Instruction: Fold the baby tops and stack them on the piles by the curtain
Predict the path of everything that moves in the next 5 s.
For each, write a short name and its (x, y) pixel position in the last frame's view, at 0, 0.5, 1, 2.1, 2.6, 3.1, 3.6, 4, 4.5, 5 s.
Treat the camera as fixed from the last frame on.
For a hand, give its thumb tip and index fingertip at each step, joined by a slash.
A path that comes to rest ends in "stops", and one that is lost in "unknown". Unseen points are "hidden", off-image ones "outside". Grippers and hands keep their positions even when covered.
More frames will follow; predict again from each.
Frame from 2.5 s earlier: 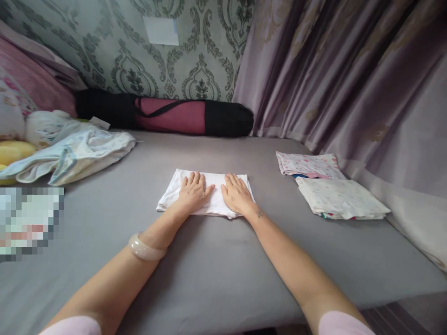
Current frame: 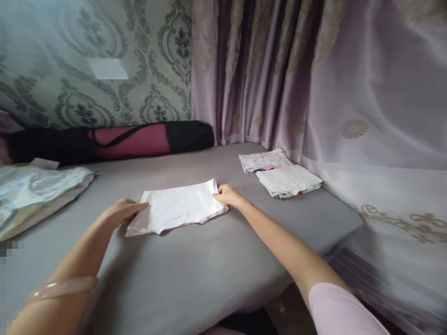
folded white baby top: (180, 207) (181, 201) (248, 161) (256, 166) (266, 161) stops
white baby top with blue trim: (45, 193) (45, 193) (45, 193) (45, 193) (45, 193) (45, 193) (45, 193) (45, 193) (27, 186) (46, 170)
right hand: (214, 197)/(217, 200) (220, 186)/(218, 183) (281, 154)/(281, 151) (272, 155)/(272, 153) (250, 161)/(248, 157) (215, 173)/(213, 169) (191, 198)/(188, 191) (193, 199)/(189, 192) (190, 197)/(188, 191) (186, 195)/(182, 189)

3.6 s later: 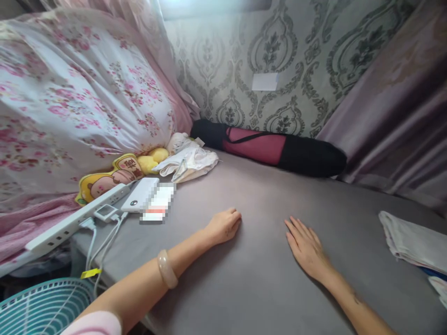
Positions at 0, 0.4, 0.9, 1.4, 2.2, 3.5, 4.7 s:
white baby top with blue trim: (196, 164) (196, 164) (196, 163) (226, 165) (279, 222) (261, 265) (271, 242)
left hand: (239, 221)/(241, 223) (199, 167)/(200, 168) (190, 157)/(188, 157) (222, 131)/(218, 139) (259, 191)/(260, 185) (245, 272)/(229, 277) (297, 208)/(284, 203)
right hand: (289, 235)/(284, 222) (289, 237)/(284, 222) (289, 233)/(285, 222) (287, 230)/(281, 218) (326, 214)/(315, 212) (337, 287)/(329, 275) (382, 246)/(362, 243)

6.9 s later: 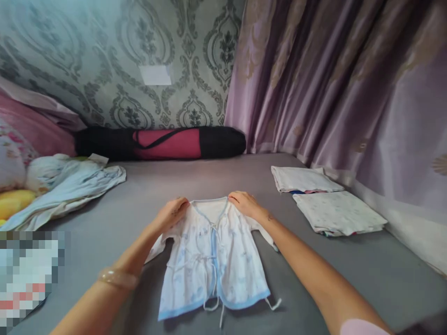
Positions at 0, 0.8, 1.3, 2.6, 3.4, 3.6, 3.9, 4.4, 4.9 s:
white baby top with blue trim: (213, 253) (208, 223) (208, 221) (208, 218) stops
left hand: (188, 203)/(188, 208) (191, 184)/(188, 190) (199, 183)/(199, 182) (232, 198)/(228, 187) (231, 199)/(227, 187) unknown
right hand: (230, 198)/(228, 201) (222, 184)/(223, 185) (225, 173)/(226, 185) (264, 188)/(263, 189) (240, 193)/(244, 186) (255, 194)/(259, 186) (261, 194)/(263, 187) (247, 186)/(245, 180) (192, 185)/(195, 186)

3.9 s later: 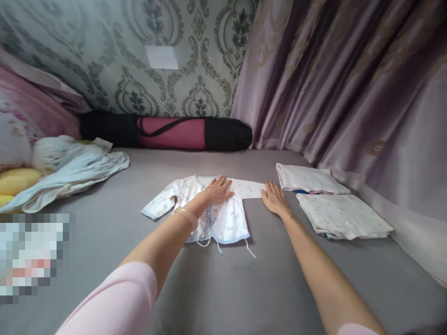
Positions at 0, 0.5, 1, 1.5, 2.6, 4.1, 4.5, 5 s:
left hand: (233, 193)/(230, 180) (155, 191)/(153, 194) (158, 193)/(158, 196) (148, 187)/(149, 186) (142, 175)/(143, 177) (167, 190)/(165, 182) (131, 190)/(127, 189) (151, 188)/(150, 185)
right hand: (263, 191)/(266, 184) (249, 181)/(248, 176) (194, 176)/(197, 178) (197, 176)/(198, 175) (183, 179)/(181, 179) (179, 187)/(180, 178) (179, 188)/(179, 179) (191, 169)/(182, 175)

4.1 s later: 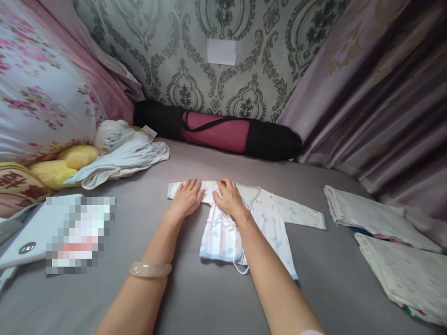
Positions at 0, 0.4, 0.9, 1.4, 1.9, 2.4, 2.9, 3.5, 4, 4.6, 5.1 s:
left hand: (203, 192)/(200, 183) (169, 184)/(165, 181) (188, 186)/(186, 182) (195, 188)/(196, 186) (229, 229)/(225, 231) (244, 251)/(238, 240) (239, 245)/(237, 244) (252, 249)/(250, 254) (268, 301)/(261, 300) (215, 263)/(199, 251) (213, 252)/(208, 244)
right hand: (215, 192)/(216, 182) (214, 193)/(215, 182) (233, 176)/(222, 180) (251, 240)/(254, 247) (251, 243)/(249, 241) (249, 235)/(258, 242) (248, 228)/(255, 233) (248, 224)/(254, 231) (244, 235)/(242, 242) (284, 254)/(295, 274) (277, 262)/(289, 281)

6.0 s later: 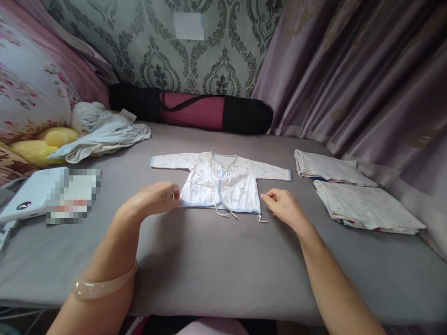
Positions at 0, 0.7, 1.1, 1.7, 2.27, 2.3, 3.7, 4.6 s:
left hand: (175, 204)/(175, 204) (212, 200)/(213, 207) (213, 168)/(219, 170) (217, 171)/(220, 172) (222, 171)/(222, 173) (222, 171)/(222, 173) (224, 169)/(223, 172) (219, 170)/(220, 168)
right hand: (259, 200)/(264, 207) (230, 169)/(228, 175) (219, 171)/(226, 166) (226, 172)/(227, 168) (227, 165)/(228, 161) (227, 165)/(227, 161) (236, 163)/(234, 163) (231, 164)/(227, 163)

